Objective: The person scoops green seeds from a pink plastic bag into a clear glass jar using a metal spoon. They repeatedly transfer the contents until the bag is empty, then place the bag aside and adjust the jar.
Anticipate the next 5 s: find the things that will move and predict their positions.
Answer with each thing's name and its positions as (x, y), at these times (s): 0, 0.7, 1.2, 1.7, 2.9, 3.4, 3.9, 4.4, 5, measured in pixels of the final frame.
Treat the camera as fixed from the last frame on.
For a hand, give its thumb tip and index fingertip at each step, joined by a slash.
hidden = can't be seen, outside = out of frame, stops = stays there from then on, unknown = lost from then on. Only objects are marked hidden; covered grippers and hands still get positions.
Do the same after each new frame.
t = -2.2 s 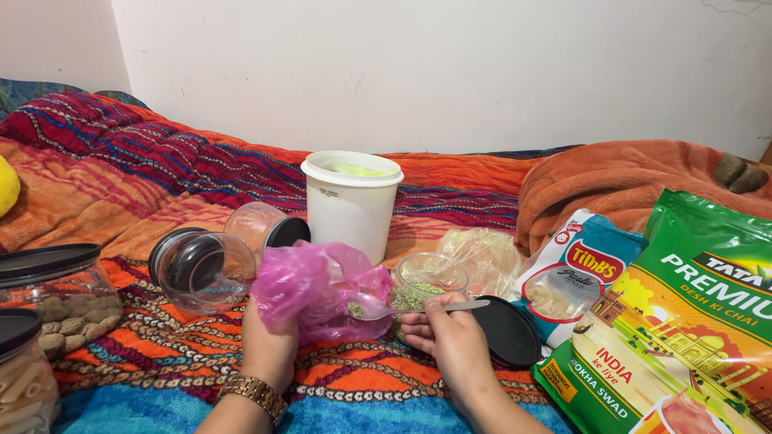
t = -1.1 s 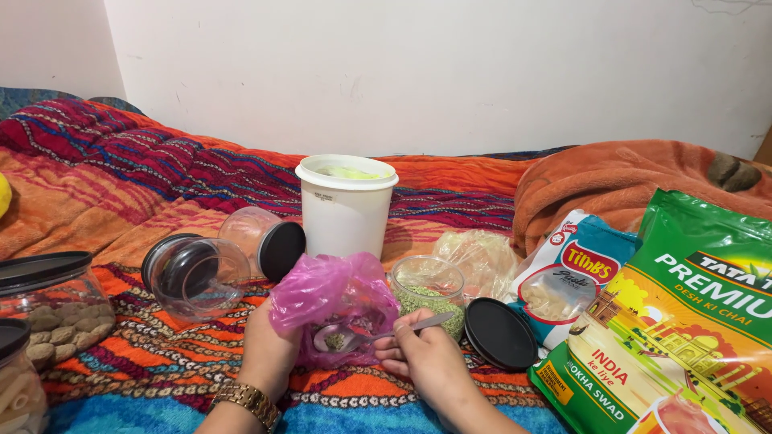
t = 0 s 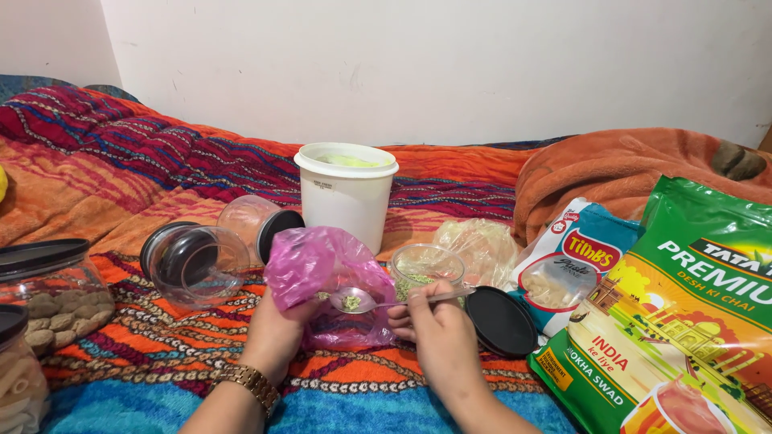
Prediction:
metal spoon: (401, 301) (382, 319) (389, 318) (398, 307) (467, 258) (447, 266) (370, 323) (381, 324) (391, 321)
left hand: (327, 287)/(315, 272) (329, 304)/(319, 294) (311, 311)/(310, 314) (300, 307)/(303, 306) (298, 300)/(298, 289) (306, 301)/(309, 286) (303, 297)/(296, 315) (323, 294)/(317, 297) (316, 288)/(308, 282)
right hand: (413, 290)/(412, 306) (389, 309)/(388, 319) (399, 306)/(395, 315) (412, 296)/(406, 306) (476, 260)/(474, 259) (465, 259)/(459, 268) (378, 319)/(382, 329) (390, 310)/(392, 320) (400, 306)/(399, 318)

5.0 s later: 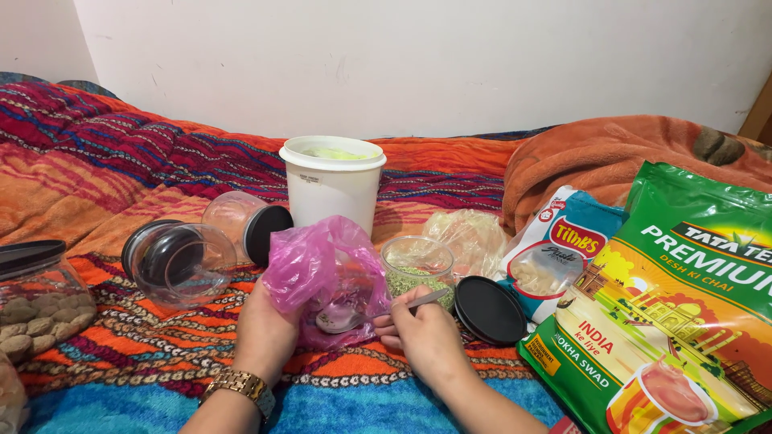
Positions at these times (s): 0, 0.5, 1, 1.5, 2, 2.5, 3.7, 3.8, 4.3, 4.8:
metal spoon: (384, 312) (380, 310) (381, 312) (383, 314) (384, 313) (381, 313) (382, 314) (382, 314) (382, 314) (396, 299)
left hand: (307, 282)/(299, 277) (306, 291)/(303, 283) (305, 287)/(303, 289) (334, 298)/(325, 297) (337, 296)/(327, 281) (329, 291)/(333, 290) (338, 306)/(327, 292) (337, 309)/(324, 289) (327, 304)/(316, 283) (324, 301)/(314, 279)
right hand: (392, 298)/(392, 309) (388, 295)/(392, 307) (392, 297)/(392, 308) (390, 300)/(391, 311) (391, 301)/(391, 310) (390, 301)/(391, 311) (389, 302)/(390, 311) (390, 302)/(391, 312) (390, 300)/(389, 311) (409, 284)/(406, 298)

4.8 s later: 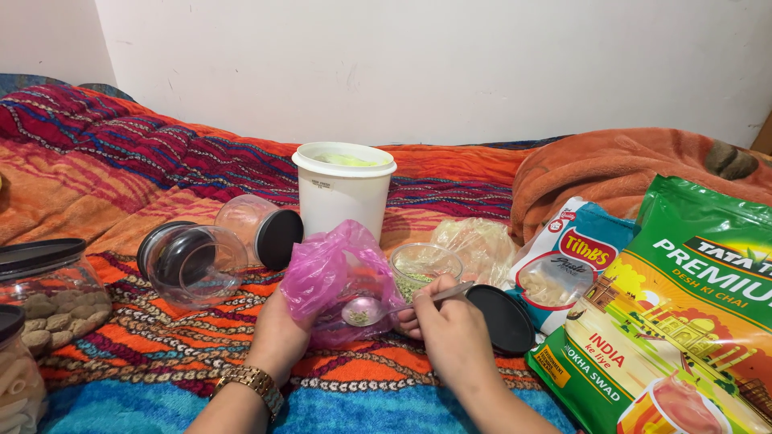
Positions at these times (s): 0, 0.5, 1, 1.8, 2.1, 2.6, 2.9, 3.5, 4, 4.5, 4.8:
pink plastic bag: (341, 280) (339, 278) (322, 272) (323, 270) (293, 269) (311, 277) (319, 280) (318, 280) (319, 280) (339, 296) (351, 306)
metal spoon: (407, 305) (387, 321) (396, 315) (398, 308) (393, 305) (473, 252) (475, 244) (488, 249) (500, 283) (481, 325) (481, 325)
left hand: (334, 306)/(325, 283) (339, 301)/(330, 283) (328, 294)/(320, 280) (324, 284)/(320, 276) (289, 296)/(279, 293) (309, 308)/(307, 296) (314, 307)/(309, 293) (313, 307)/(310, 293) (315, 300)/(314, 296) (335, 305)/(335, 292) (352, 319)/(356, 306)
right hand: (419, 290)/(416, 305) (395, 308)/(396, 320) (406, 301)/(405, 312) (411, 299)/(407, 307) (414, 292)/(414, 304) (490, 251)/(485, 254) (488, 247)/(482, 251) (505, 238)/(494, 250) (511, 286)/(497, 273) (495, 293)/(468, 256) (403, 368)/(382, 344)

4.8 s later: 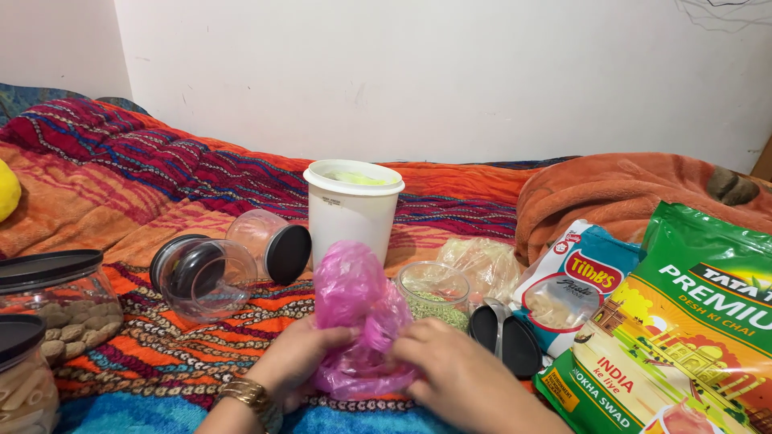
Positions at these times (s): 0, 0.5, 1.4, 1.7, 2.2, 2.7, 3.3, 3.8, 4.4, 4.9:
pink plastic bag: (359, 322) (376, 331) (372, 256) (382, 258) (410, 240) (513, 250) (525, 233) stops
clear jar of green seeds: (433, 301) (433, 301) (433, 301) (433, 301) (433, 301) (433, 301) (412, 309) (394, 343) (389, 347) (401, 357)
left hand: (360, 335)/(364, 322) (370, 346)/(378, 300) (308, 305)/(318, 297) (362, 299)/(301, 223) (360, 311)/(351, 277) (343, 317)/(312, 282) (335, 301)/(315, 287) (341, 286)/(382, 310) (336, 295)/(374, 286) (334, 296)/(384, 297)
right hand: (410, 385)/(389, 361) (377, 353)/(378, 265) (434, 222)/(440, 222) (413, 249)/(409, 244) (467, 178)/(462, 173) (526, 266)/(527, 210) (421, 321)/(435, 323) (397, 359)/(418, 352) (439, 317)/(426, 299) (457, 314)/(428, 299)

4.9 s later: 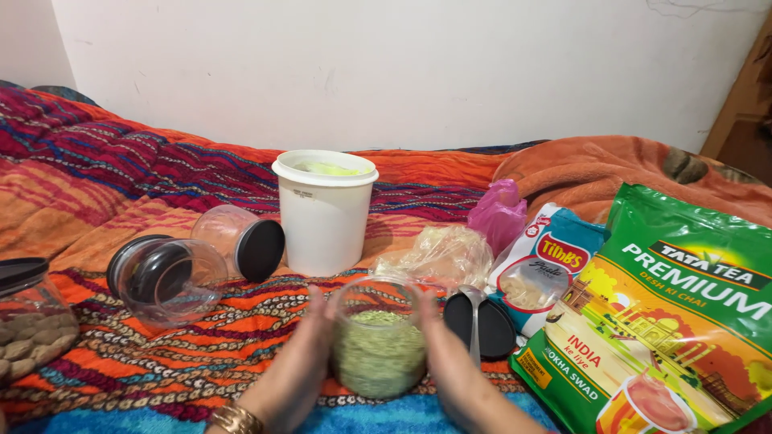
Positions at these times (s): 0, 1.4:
left hand: (310, 285)/(361, 284) (342, 297)/(375, 285)
right hand: (434, 295)/(405, 283) (447, 284)/(399, 280)

